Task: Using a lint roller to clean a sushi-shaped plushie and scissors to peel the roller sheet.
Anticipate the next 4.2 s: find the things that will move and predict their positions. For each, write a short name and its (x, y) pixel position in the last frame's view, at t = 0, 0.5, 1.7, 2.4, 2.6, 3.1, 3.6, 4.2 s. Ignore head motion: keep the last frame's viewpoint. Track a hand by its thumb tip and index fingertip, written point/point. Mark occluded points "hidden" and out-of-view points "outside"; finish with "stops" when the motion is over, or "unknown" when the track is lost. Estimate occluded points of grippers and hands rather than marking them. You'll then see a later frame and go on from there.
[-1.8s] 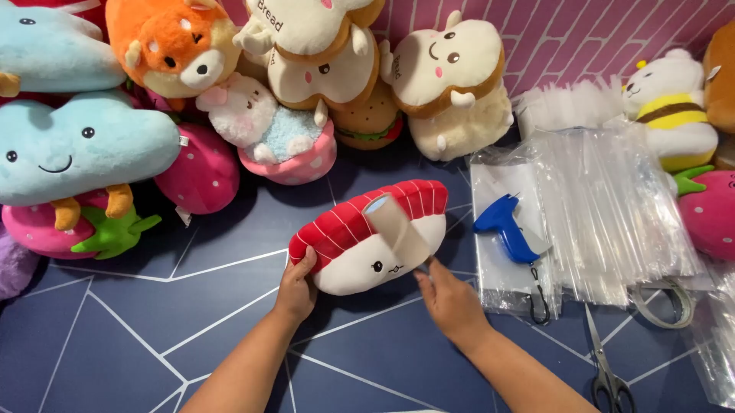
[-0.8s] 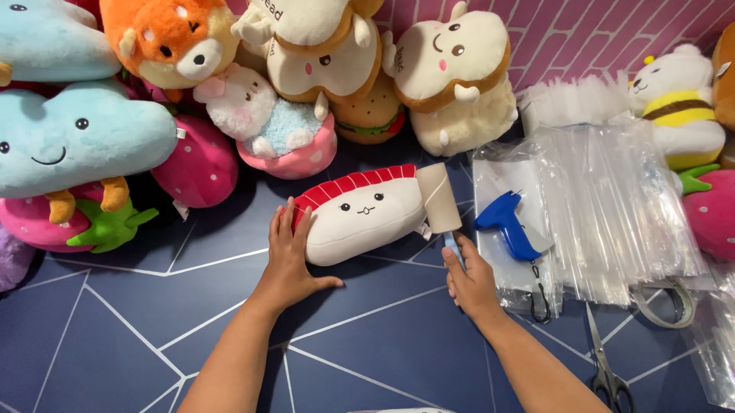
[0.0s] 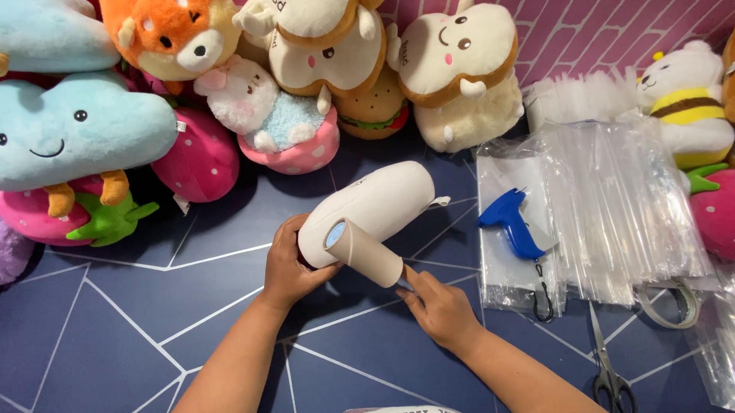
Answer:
lint roller with blue handle: (371, 257) (439, 203) (372, 259) (378, 249) (435, 204) (359, 269) (423, 211) (415, 217)
right hand: (402, 293)/(398, 265) (443, 252)/(443, 232) (404, 292)/(403, 266) (406, 288)/(410, 262) (440, 249)/(444, 239) (399, 294)/(396, 270) (431, 259)/(434, 240) (432, 263)/(437, 261)

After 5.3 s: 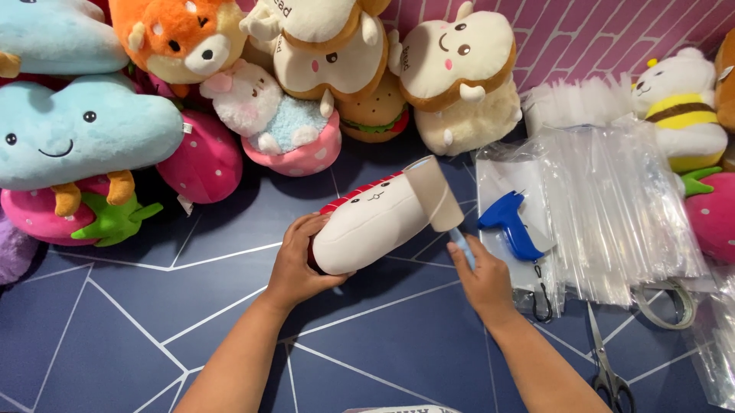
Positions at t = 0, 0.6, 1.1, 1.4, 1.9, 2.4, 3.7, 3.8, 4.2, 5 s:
red and white sushi plushie: (370, 221) (369, 213) (366, 214) (368, 212) (366, 216) (362, 216) (360, 217) (360, 217) (354, 220) (354, 220)
lint roller with blue handle: (439, 203) (383, 248) (411, 224) (377, 252) (434, 207) (399, 229) (370, 258) (361, 267) (406, 225) (402, 225)
left hand: (354, 273)/(328, 224) (335, 263)/(334, 229) (335, 258)/(340, 237) (341, 259)/(332, 245) (348, 260)/(316, 214) (319, 223)/(311, 221) (310, 238)/(301, 220) (306, 240)/(298, 220) (296, 243)/(294, 218) (308, 219)/(312, 209)
right hand: (449, 247)/(455, 241) (412, 280)/(419, 264) (430, 269)/(439, 255) (413, 289)/(415, 273) (445, 250)/(455, 246) (417, 274)/(426, 262) (399, 296)/(409, 286) (394, 302)/(401, 291) (422, 269)/(435, 272) (415, 271)/(428, 281)

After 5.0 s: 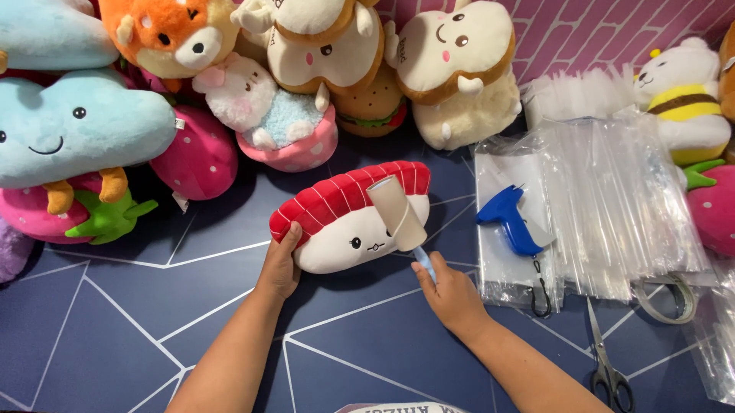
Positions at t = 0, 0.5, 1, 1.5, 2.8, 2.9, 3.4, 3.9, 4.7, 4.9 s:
red and white sushi plushie: (351, 217) (349, 215) (345, 219) (345, 219) (372, 250) (369, 253) (378, 248) (377, 244) (370, 249) (378, 242)
lint roller with blue handle: (401, 221) (353, 265) (408, 217) (355, 265) (519, 212) (518, 216) (528, 214) (523, 213) (514, 252) (526, 226)
left hand: (305, 216)/(309, 206) (291, 221)/(305, 216) (283, 221)/(304, 212) (270, 217)/(303, 210) (302, 207)/(318, 230) (292, 203)/(316, 233) (310, 261)/(302, 205) (303, 220)/(308, 217) (291, 210)/(305, 213) (301, 223)/(309, 202)
right hand: (414, 268)/(427, 278) (387, 302)/(400, 297) (425, 267)/(435, 265) (388, 304)/(402, 300) (413, 259)/(451, 258) (412, 267)/(448, 262) (434, 248)/(463, 259) (426, 249)/(460, 261) (420, 262)/(439, 258) (433, 254)/(459, 264)

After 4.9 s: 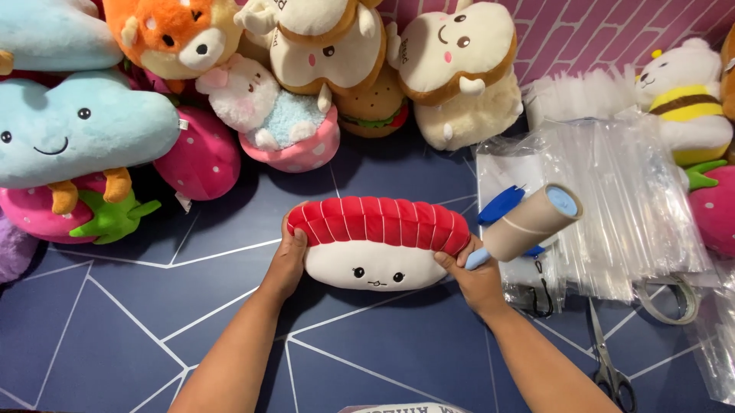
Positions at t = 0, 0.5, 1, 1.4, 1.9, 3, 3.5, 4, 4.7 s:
red and white sushi plushie: (378, 243) (380, 241) (379, 242) (372, 246) (380, 243) (356, 217) stops
lint roller with blue handle: (526, 227) (521, 210) (523, 219) (523, 235) (530, 224) (374, 242) (431, 197) (363, 246) (403, 218)
left hand: (301, 224)/(309, 203) (326, 242)/(309, 204) (310, 226)/(311, 212) (297, 210)/(313, 215) (308, 223)/(322, 216) (290, 222)/(298, 216) (290, 229)/(295, 221) (296, 238)/(302, 229) (292, 231)/(300, 221)
right hand: (434, 254)/(460, 265) (439, 247)/(463, 260) (434, 250)/(462, 263) (426, 257)/(458, 270) (438, 246)/(462, 261) (403, 284)/(401, 260) (439, 248)/(445, 235) (400, 286)/(399, 260) (425, 270)/(434, 248)

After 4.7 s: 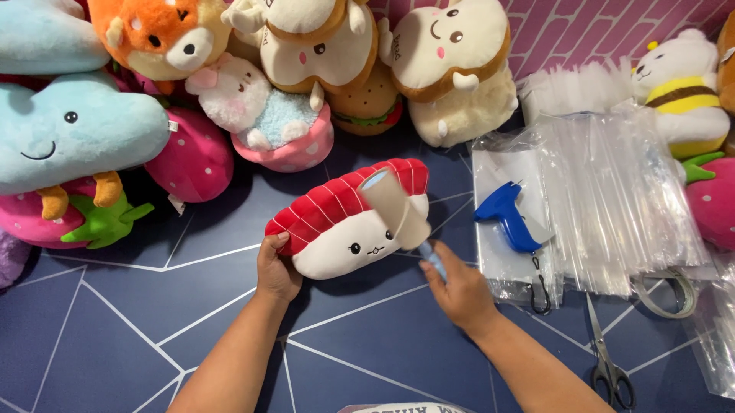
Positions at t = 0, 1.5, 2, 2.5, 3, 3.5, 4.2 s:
red and white sushi plushie: (349, 218) (364, 231) (365, 230) (364, 230) (359, 220) stops
lint roller with blue handle: (400, 216) (420, 160) (441, 172) (439, 175) (403, 182) (386, 229) (383, 237)
left hand: (287, 232)/(295, 221) (310, 247)/(312, 232) (338, 263)/(328, 224) (334, 255)/(322, 215) (319, 233)/(310, 215) (317, 243)/(308, 225) (309, 230)/(306, 226)
right hand: (422, 268)/(430, 246) (396, 224)/(422, 215) (410, 219)/(428, 220) (408, 216)/(425, 217) (427, 234)/(423, 226) (420, 269)/(424, 249) (418, 277)/(421, 260)

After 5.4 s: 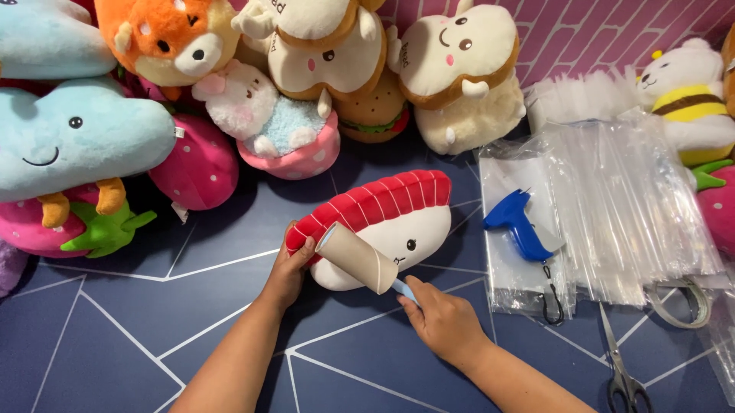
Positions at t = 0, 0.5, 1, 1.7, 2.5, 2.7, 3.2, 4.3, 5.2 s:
red and white sushi plushie: (371, 228) (372, 231) (373, 231) (372, 229) (367, 229) (368, 229) (367, 229) (384, 263) (392, 256)
lint roller with blue handle: (365, 263) (462, 196) (462, 195) (363, 267) (435, 212) (450, 206) (448, 207) (529, 220) (545, 222)
left hand: (313, 239)/(312, 236) (314, 236)/(317, 233) (321, 245)/(318, 232) (313, 238)/(310, 238) (306, 231)/(307, 238) (305, 230)/(310, 234) (322, 239)/(306, 216) (317, 238)/(310, 250) (332, 254)/(341, 234)
right hand: (405, 300)/(407, 282) (470, 245)/(478, 240) (467, 241)/(467, 244) (404, 304)/(404, 281) (447, 266)/(461, 265) (456, 258)/(469, 261) (454, 258)/(466, 261) (433, 266)/(465, 268) (455, 249)/(482, 265)

